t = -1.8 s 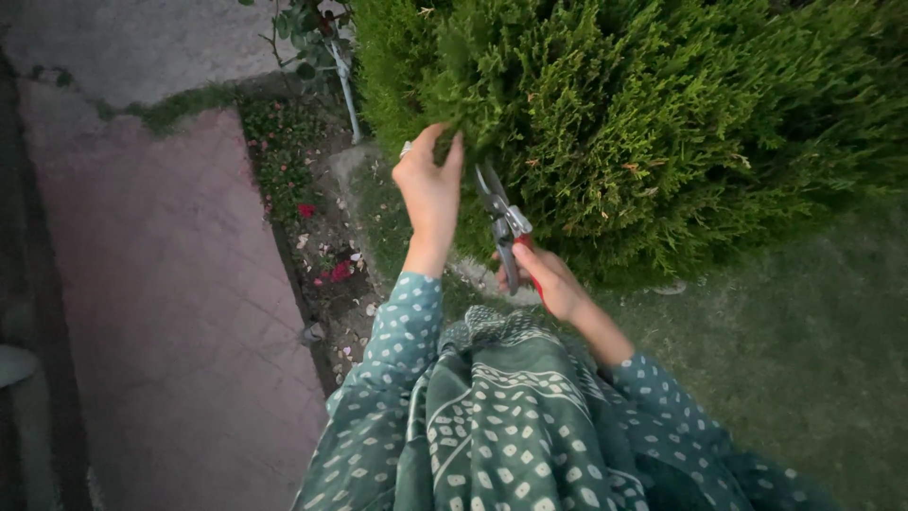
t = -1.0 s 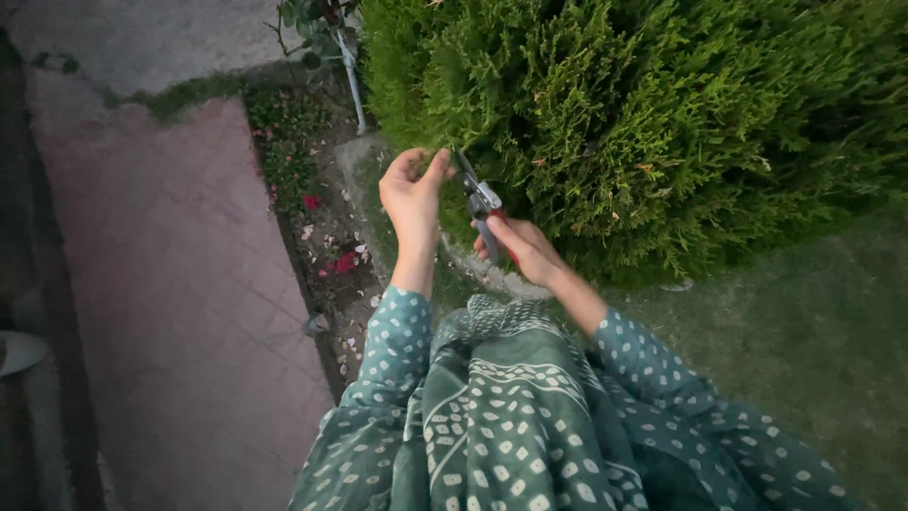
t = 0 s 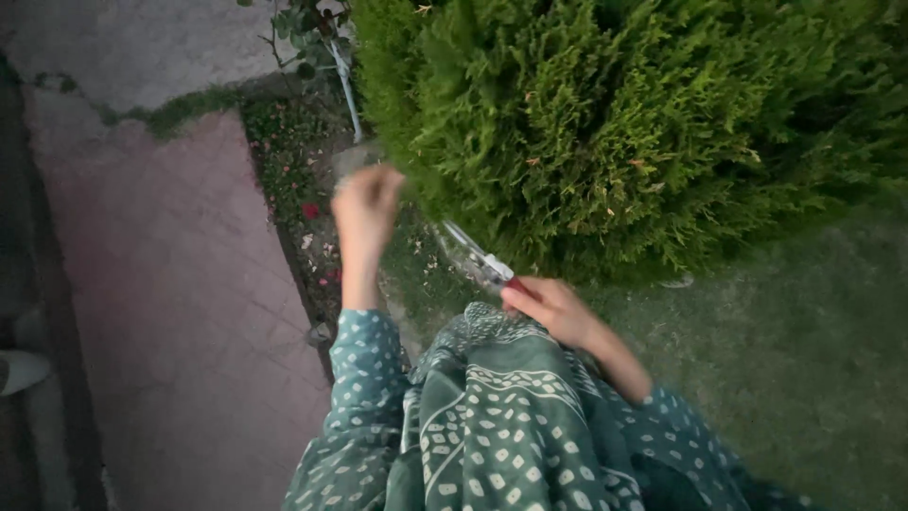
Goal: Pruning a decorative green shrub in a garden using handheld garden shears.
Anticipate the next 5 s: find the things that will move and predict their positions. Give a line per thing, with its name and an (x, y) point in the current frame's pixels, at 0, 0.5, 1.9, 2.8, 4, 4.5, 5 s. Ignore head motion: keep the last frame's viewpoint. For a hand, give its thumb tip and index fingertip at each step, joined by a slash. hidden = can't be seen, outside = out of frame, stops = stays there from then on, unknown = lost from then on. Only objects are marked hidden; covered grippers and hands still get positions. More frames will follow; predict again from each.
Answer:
red-handled pruning shears: (492, 267) (548, 242) (474, 177) (476, 166) (599, 281) (661, 322) (668, 337)
left hand: (397, 179)/(394, 172) (420, 143)/(411, 124) (436, 116)/(422, 111) (432, 125)/(430, 122) (460, 174)/(383, 106) (577, 157)/(493, 89) (626, 258)/(616, 256)
right hand: (510, 291)/(505, 307) (561, 271)/(542, 285) (488, 194)/(462, 201) (483, 186)/(476, 214) (608, 308)/(598, 314) (657, 351)/(629, 332) (671, 363)/(641, 347)

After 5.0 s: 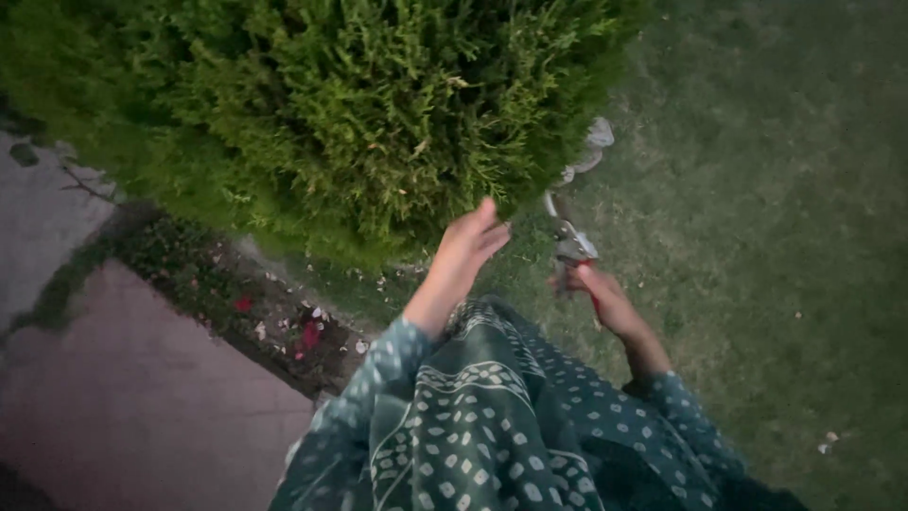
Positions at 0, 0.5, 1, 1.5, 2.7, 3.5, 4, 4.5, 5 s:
red-handled pruning shears: (573, 247) (539, 248) (510, 210) (493, 239) (452, 260) (421, 266) (414, 265) (439, 284) (425, 288)
left hand: (485, 212)/(486, 209) (461, 211)/(466, 226) (447, 212)/(446, 216) (448, 230)/(458, 246) (379, 247)/(389, 248) (362, 267)/(373, 274) (361, 268)/(368, 273) (378, 272)/(387, 284) (381, 277)/(391, 287)
right hand: (586, 269)/(560, 267) (555, 267)/(553, 280) (533, 224)/(540, 241) (502, 248)/(520, 264) (470, 270)/(467, 292) (433, 266)/(437, 297) (426, 272)/(442, 298) (447, 286)/(454, 309) (437, 288)/(437, 310)

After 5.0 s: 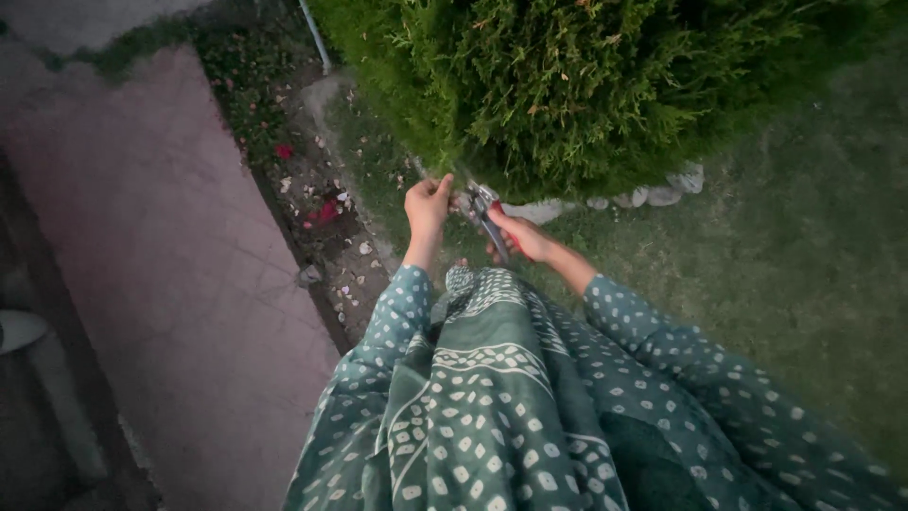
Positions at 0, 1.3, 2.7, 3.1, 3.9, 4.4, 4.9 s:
red-handled pruning shears: (484, 206) (617, 264) (678, 199) (676, 98) (683, 83) (715, 115) (692, 197)
left hand: (448, 175)/(452, 190) (558, 234)/(554, 213) (460, 201)/(441, 177) (449, 204)/(430, 182) (448, 211)/(440, 195) (443, 213)/(435, 197) (480, 192)/(416, 143)
right hand: (496, 211)/(481, 233) (624, 278)/(597, 291) (660, 218)/(690, 216) (661, 120)/(676, 146) (667, 103)/(678, 126) (684, 134)/(730, 126) (684, 211)/(705, 205)

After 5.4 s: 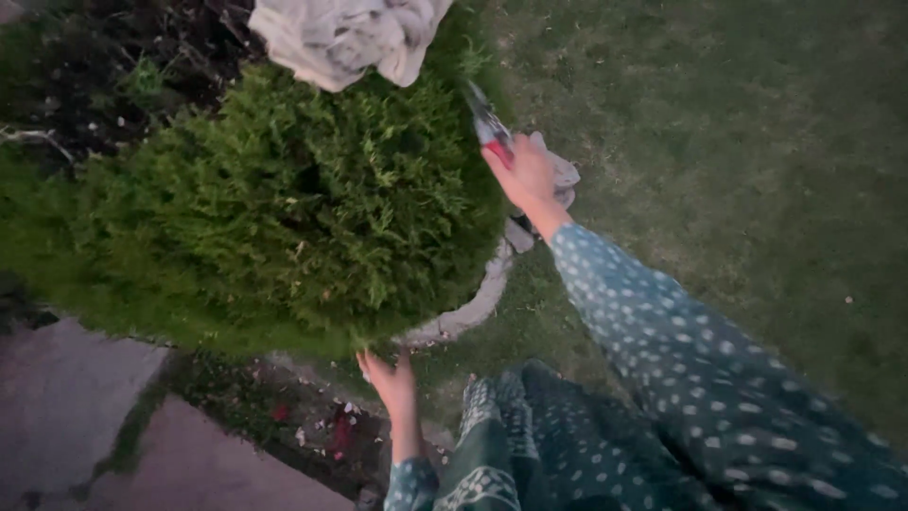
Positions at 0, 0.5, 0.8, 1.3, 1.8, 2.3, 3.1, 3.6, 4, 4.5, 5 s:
red-handled pruning shears: (491, 131) (486, 107) (524, 134) (481, 102) (549, 51) outside outside outside outside outside outside
left hand: (405, 351)/(367, 343) (439, 324)/(417, 303) (495, 226)/(493, 217) (524, 183)/(527, 176) (536, 132)/(534, 129) (561, 106)/(570, 124) (555, 125)/(539, 128) (559, 135)/(543, 136) (574, 127)/(557, 125) (576, 146)/(559, 148) (585, 146)/(571, 145)
right hand: (487, 154)/(515, 148) (487, 126)/(495, 139) (524, 150)/(532, 135) (490, 115)/(494, 92) (568, 61)/(555, 39) (516, 8)/outside (517, 6)/outside outside outside outside outside

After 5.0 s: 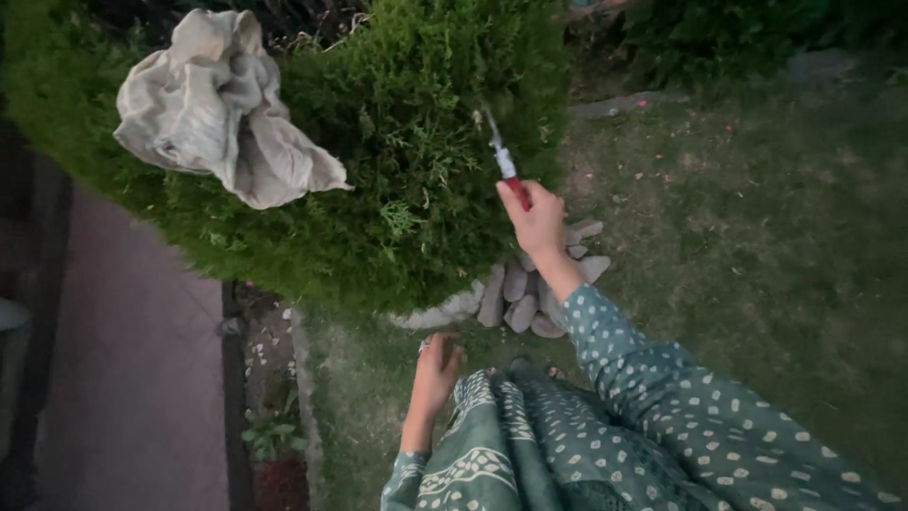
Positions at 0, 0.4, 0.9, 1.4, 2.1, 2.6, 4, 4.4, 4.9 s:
red-handled pruning shears: (506, 165) (522, 206) (512, 177) (534, 188) (523, 156) (573, 150) (424, 289) (435, 291) (513, 294)
left hand: (458, 351)/(452, 338) (449, 358)/(445, 346) (447, 361)/(442, 349) (448, 356)/(444, 341) (433, 362)/(433, 345) (440, 348)/(437, 335) (381, 292)/(386, 306) (386, 291)/(394, 305) (486, 347)/(481, 309)
right hand: (501, 190)/(513, 191) (515, 228)/(533, 212) (508, 198)/(523, 205) (521, 213)/(552, 188) (516, 176)/(523, 185) (575, 183)/(550, 191) (440, 298)/(439, 325) (447, 303)/(456, 328) (527, 310)/(515, 327)

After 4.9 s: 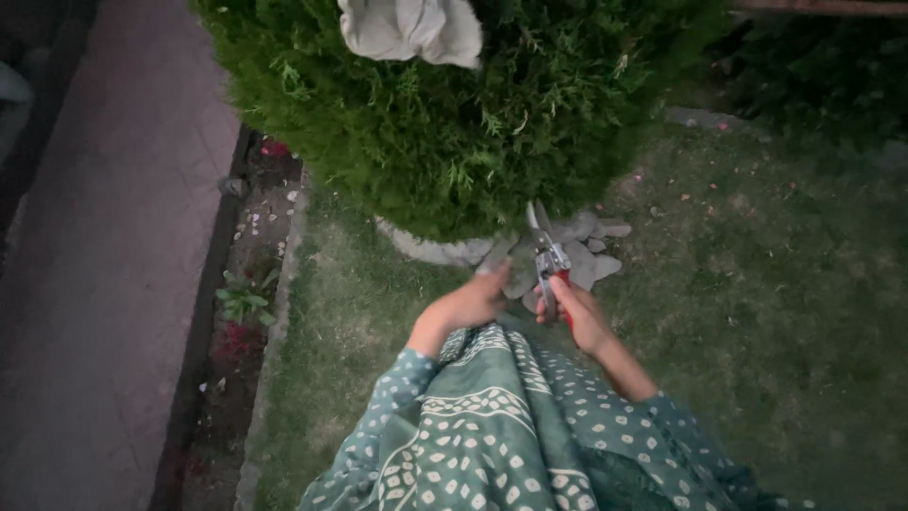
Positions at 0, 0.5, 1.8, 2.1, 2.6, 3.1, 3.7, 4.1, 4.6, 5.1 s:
red-handled pruning shears: (550, 260) (556, 228) (489, 237) (467, 219) (484, 232) (571, 238) (558, 223) (521, 184) (582, 221) (616, 240)
left hand: (502, 300)/(510, 263) (496, 116)/(468, 114) (428, 181)/(425, 177) (425, 188)/(423, 184) (419, 190)/(418, 187) (523, 246)/(511, 242) (512, 141)/(510, 146) (480, 161)/(481, 160) (507, 234)/(524, 209) (565, 59)/(536, 91)
right hand: (559, 280)/(538, 292) (563, 250)/(543, 257) (501, 250)/(487, 263) (474, 230)/(465, 252) (499, 232)/(492, 265) (586, 260)/(537, 283) (572, 245)/(535, 263) (529, 201)/(516, 232) (590, 241)/(557, 254) (625, 258)/(590, 263)

